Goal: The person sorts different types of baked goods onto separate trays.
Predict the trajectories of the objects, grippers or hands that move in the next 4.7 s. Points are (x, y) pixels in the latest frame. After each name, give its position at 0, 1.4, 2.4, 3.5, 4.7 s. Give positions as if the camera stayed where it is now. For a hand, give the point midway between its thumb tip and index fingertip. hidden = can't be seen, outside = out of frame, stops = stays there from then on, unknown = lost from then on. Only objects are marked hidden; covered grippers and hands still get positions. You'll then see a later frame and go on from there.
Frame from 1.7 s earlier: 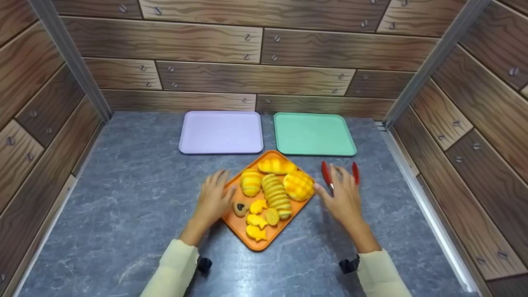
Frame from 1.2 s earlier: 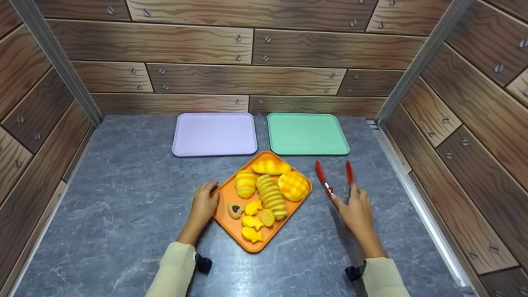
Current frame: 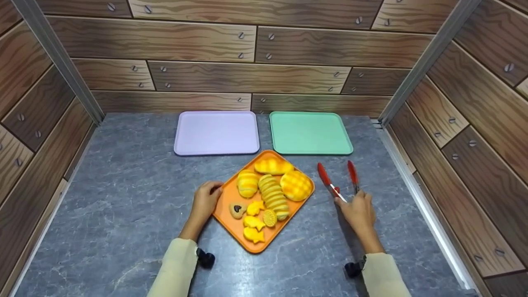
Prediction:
red-tipped metal tongs: (342, 184) (325, 201) (319, 199) (340, 176) (349, 156)
round crosshatched bun: (297, 186) (297, 186) (296, 185) (320, 158) (337, 141)
right hand: (352, 200) (345, 210) (339, 208) (355, 189) (360, 172)

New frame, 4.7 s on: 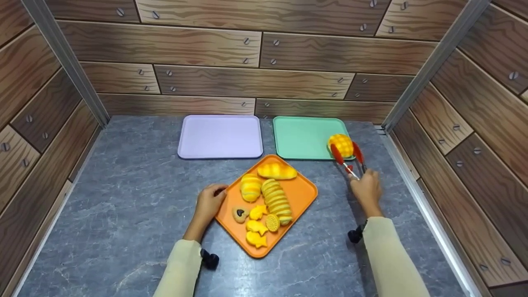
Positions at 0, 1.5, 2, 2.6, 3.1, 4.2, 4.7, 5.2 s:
red-tipped metal tongs: (352, 162) (338, 177) (317, 185) (308, 182) (303, 181) (312, 175) (326, 161) (331, 159)
long tapered croissant: (277, 171) (277, 171) (277, 171) (277, 171) (276, 170) (287, 160) (308, 144) (315, 141)
right hand: (363, 178) (353, 190) (335, 195) (326, 191) (320, 189) (330, 185) (340, 176) (343, 171)

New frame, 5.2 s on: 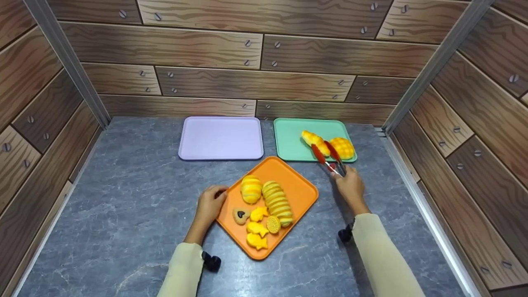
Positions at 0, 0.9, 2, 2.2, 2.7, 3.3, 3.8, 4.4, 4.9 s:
red-tipped metal tongs: (332, 161) (323, 147) (324, 153) (324, 155) (320, 166) (313, 189) (307, 202) (296, 207) (295, 208)
long tapered croissant: (316, 143) (311, 133) stops
right hand: (343, 173) (334, 163) (339, 166) (338, 167) (335, 179) (329, 202) (325, 212) (314, 217) (313, 217)

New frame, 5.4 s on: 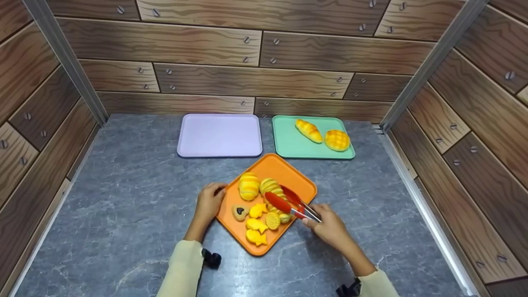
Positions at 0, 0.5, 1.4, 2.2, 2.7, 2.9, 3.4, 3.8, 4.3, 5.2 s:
red-tipped metal tongs: (295, 205) (298, 204) (306, 191) (311, 167) (310, 161) (309, 159) (307, 150) (303, 144) (297, 142) (300, 151)
long ridged bread loaf: (276, 200) (278, 198) (286, 183) (294, 159) (294, 152) (294, 150) (296, 142) (291, 138) stops
right hand: (311, 215) (314, 214) (321, 202) (325, 180) (323, 173) (322, 172) (320, 165) (312, 162) (307, 158) (315, 163)

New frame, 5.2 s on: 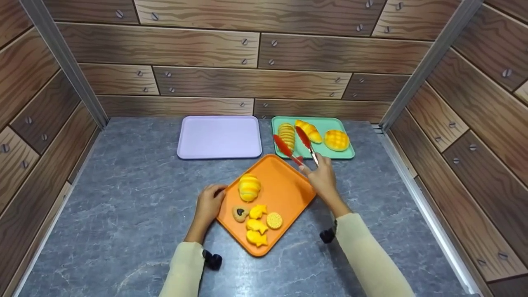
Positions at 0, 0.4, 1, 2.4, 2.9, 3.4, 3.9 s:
red-tipped metal tongs: (299, 151) (296, 168) (290, 192) (266, 198) (273, 196) (294, 182) (311, 172)
short plump striped roll: (249, 188) (249, 188) (249, 188) (249, 187) (253, 184) (275, 168) (296, 158)
right hand: (314, 164) (312, 181) (309, 203) (287, 207) (291, 206) (310, 194) (326, 184)

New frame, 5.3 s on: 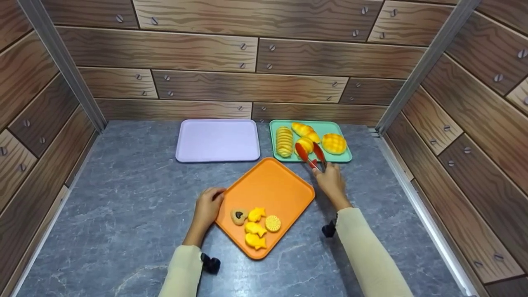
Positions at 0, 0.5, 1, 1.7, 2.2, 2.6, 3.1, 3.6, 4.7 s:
red-tipped metal tongs: (314, 158) (316, 162) (318, 173) (315, 193) (309, 211) (301, 222) (300, 225) (300, 217) (303, 206)
small round yellow cookie: (273, 224) (273, 224) (273, 224) (273, 224) (273, 224) (273, 224) (273, 224) (275, 215) (279, 197)
right hand: (327, 169) (330, 173) (335, 185) (331, 205) (327, 219) (321, 227) (320, 227) (319, 220) (322, 214)

